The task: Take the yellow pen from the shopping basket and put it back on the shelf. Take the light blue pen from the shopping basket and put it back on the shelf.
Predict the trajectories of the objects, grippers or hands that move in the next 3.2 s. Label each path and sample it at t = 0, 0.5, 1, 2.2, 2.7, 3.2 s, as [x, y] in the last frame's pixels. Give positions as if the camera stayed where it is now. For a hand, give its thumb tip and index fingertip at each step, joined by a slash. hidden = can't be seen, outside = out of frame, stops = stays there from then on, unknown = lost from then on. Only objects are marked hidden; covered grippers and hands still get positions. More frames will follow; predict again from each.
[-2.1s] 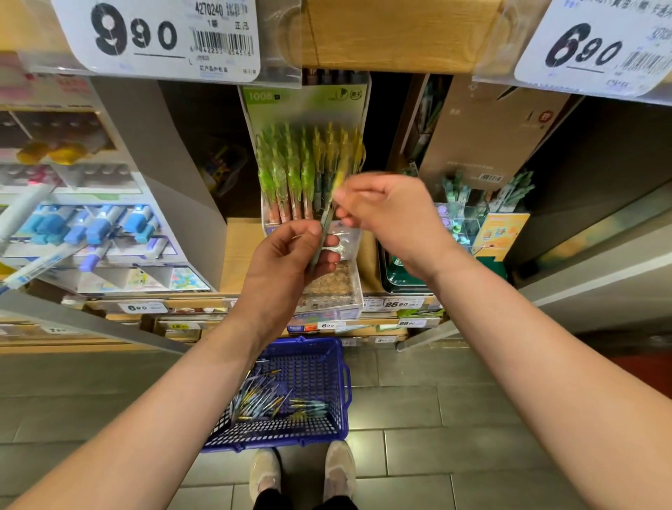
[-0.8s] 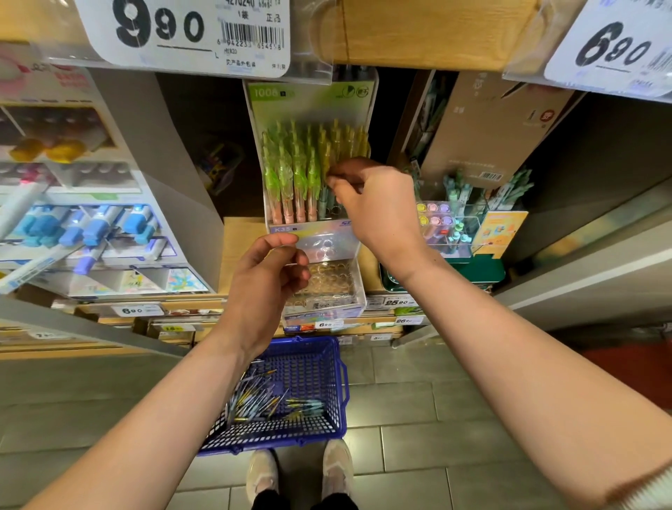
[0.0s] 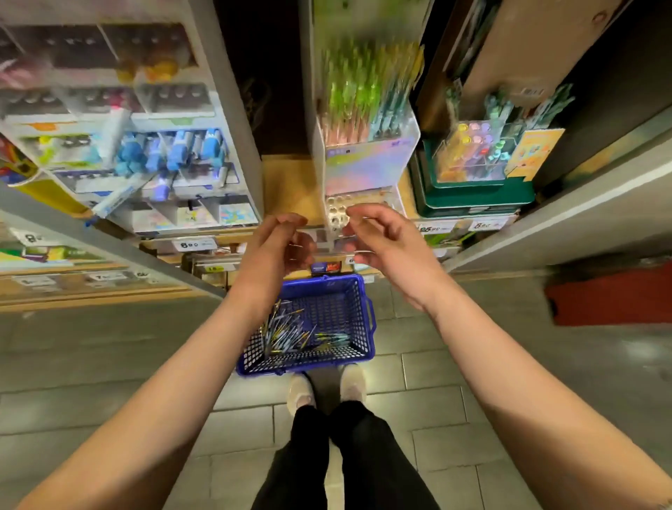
bunch of yellow pens with mint grips: [332, 341] [332, 341] [332, 341] [332, 341] [287, 326] [289, 326]
left hand: [294, 228]/[303, 229] [299, 311]/[302, 311] [302, 332]/[305, 333] [294, 319]/[297, 322] stops
right hand: [348, 226]/[344, 221] [339, 321]/[336, 318] [324, 337]/[325, 331] [321, 336]/[323, 332] [292, 332]/[293, 329] [327, 336]/[329, 336]

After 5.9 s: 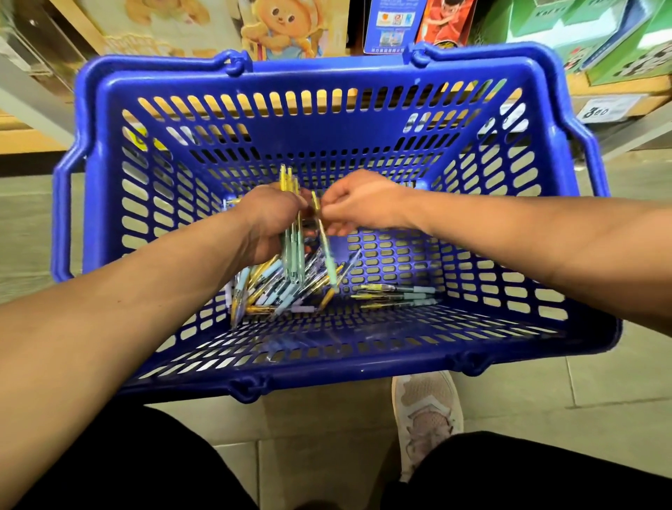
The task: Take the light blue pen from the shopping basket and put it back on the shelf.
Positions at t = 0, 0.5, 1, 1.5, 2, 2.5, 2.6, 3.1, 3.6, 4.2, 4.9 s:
bunch of yellow pens with mint grips: [291, 229] [285, 228] [296, 228] [293, 231] [292, 225] [288, 228] [288, 226] [286, 230] [299, 223] [327, 224] hidden
yellow pen with mint grip: [397, 288] [397, 288] [375, 264] [304, 234] hidden hidden hidden hidden hidden hidden hidden
yellow pen with mint grip: hidden [391, 297] [391, 297] [391, 297] [369, 270] [349, 245] [324, 225] hidden hidden hidden hidden
yellow pen with mint grip: [400, 304] [400, 304] [400, 304] [400, 304] [400, 304] [400, 304] [400, 304] [400, 304] [380, 275] [400, 194] hidden
left hand: [308, 201]/[316, 205] [303, 199]/[310, 199] [312, 205]/[319, 208] [312, 203]/[311, 211] [309, 198]/[312, 206] [306, 195]/[309, 202] [304, 190]/[308, 200] [301, 193]/[300, 199] [323, 191]/[321, 196] [343, 157]/[349, 176] unknown
right hand: [320, 216]/[322, 222] [350, 258]/[354, 259] [359, 249]/[368, 259] [313, 212]/[307, 217] unknown

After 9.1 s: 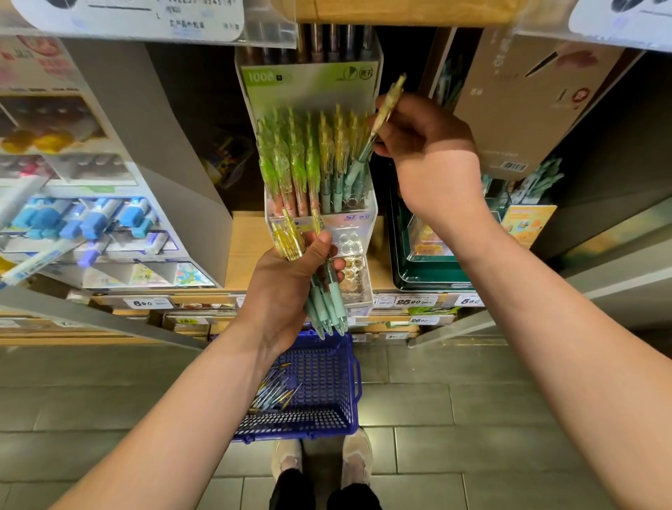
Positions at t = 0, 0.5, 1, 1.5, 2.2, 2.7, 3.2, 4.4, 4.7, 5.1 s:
bunch of yellow pens with mint grips: [315, 278] [312, 280] [310, 283] [312, 287] [313, 283] [316, 288] [324, 292] [296, 294] [300, 296] [299, 287]
yellow pen with mint grip: [374, 137] [354, 168] [353, 170] [352, 175] [354, 173] [354, 173] hidden hidden hidden hidden
yellow pen with mint grip: hidden hidden hidden hidden [330, 272] [351, 250] [388, 137] [361, 170] hidden hidden
yellow pen with mint grip: hidden hidden hidden hidden hidden hidden [342, 296] [347, 221] [351, 149] [329, 180]
left hand: [329, 237]/[328, 236] [328, 242]/[325, 245] [324, 245]/[326, 248] [327, 252]/[326, 249] [333, 244]/[339, 249] [333, 244]/[346, 253] [339, 249]/[346, 255] [320, 237]/[326, 255] [307, 253]/[322, 255] [311, 252]/[325, 252]
right hand: [384, 132]/[373, 109] [365, 160]/[354, 144] [346, 162]/[360, 154] [363, 160]/[354, 154] [348, 203]/[347, 221] [364, 220]/[356, 225] [406, 127]/[400, 113] [368, 179]/[360, 183] [371, 139]/[366, 126] [334, 168]/[333, 165]

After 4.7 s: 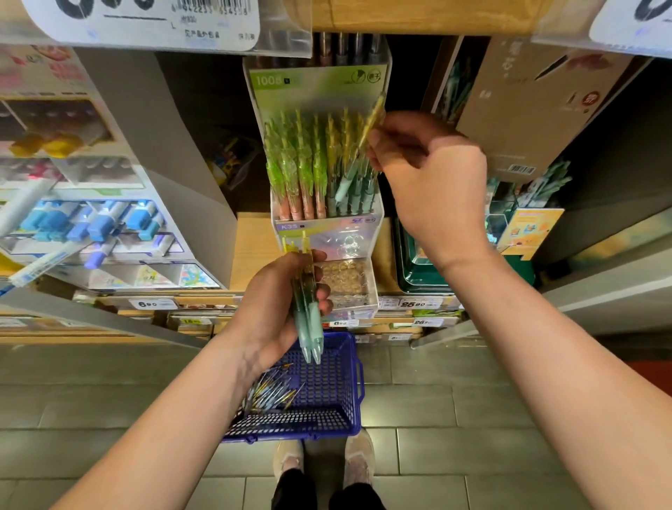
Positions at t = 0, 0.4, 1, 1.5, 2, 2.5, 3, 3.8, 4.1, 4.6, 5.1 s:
bunch of yellow pens with mint grips: [306, 300] [305, 291] [314, 292] [301, 286] [308, 279] [329, 280] hidden hidden hidden hidden hidden
yellow pen with mint grip: [358, 154] [335, 184] stops
yellow pen with mint grip: hidden [315, 278] [337, 260] [380, 150] [350, 185] stops
yellow pen with mint grip: hidden hidden hidden hidden hidden [345, 245] [412, 152] [365, 180] stops
yellow pen with mint grip: hidden hidden hidden hidden hidden hidden [324, 283] [342, 251] [360, 250] [413, 145] [380, 182]
left hand: [312, 257]/[327, 258] [317, 256]/[331, 255] [329, 250]/[347, 251] [314, 242]/[307, 247] [309, 231]/[317, 241] [343, 241]/[362, 248] [323, 260]/[351, 251] [338, 259]/[347, 236] [352, 261]/[360, 252] [356, 254]/[364, 253] [347, 255]/[356, 254]
right hand: [379, 143]/[373, 130] [341, 171]/[340, 168] [345, 228]/[341, 226] [395, 141]/[389, 131] [355, 173]/[354, 171] [341, 222]/[346, 231] [431, 146]/[422, 133] [372, 205]/[369, 210] [369, 230]/[368, 222] [426, 143]/[424, 138] [385, 184]/[383, 186]

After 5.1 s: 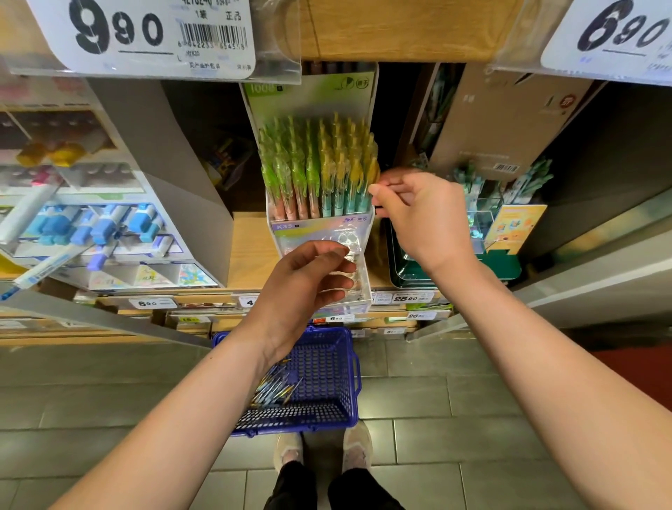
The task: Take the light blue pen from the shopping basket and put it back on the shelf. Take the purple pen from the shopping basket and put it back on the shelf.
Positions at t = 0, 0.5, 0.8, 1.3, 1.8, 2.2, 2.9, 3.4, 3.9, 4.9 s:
left hand: [339, 253]/[347, 252] [313, 258]/[330, 259] [267, 303]/[283, 304] [150, 418]/[172, 428] [213, 408]/[222, 413] [241, 395]/[248, 399] [244, 368]/[249, 372] [248, 368]/[252, 372] [257, 375]/[258, 377] [250, 365]/[255, 368]
right hand: [374, 185]/[373, 186] [386, 195]/[383, 213] [332, 279]/[323, 283] [234, 414]/[234, 408] [269, 425]/[269, 421] [287, 411]/[283, 409] [291, 389]/[298, 383] [282, 388]/[278, 386] [274, 382]/[274, 381] [273, 375]/[270, 371]

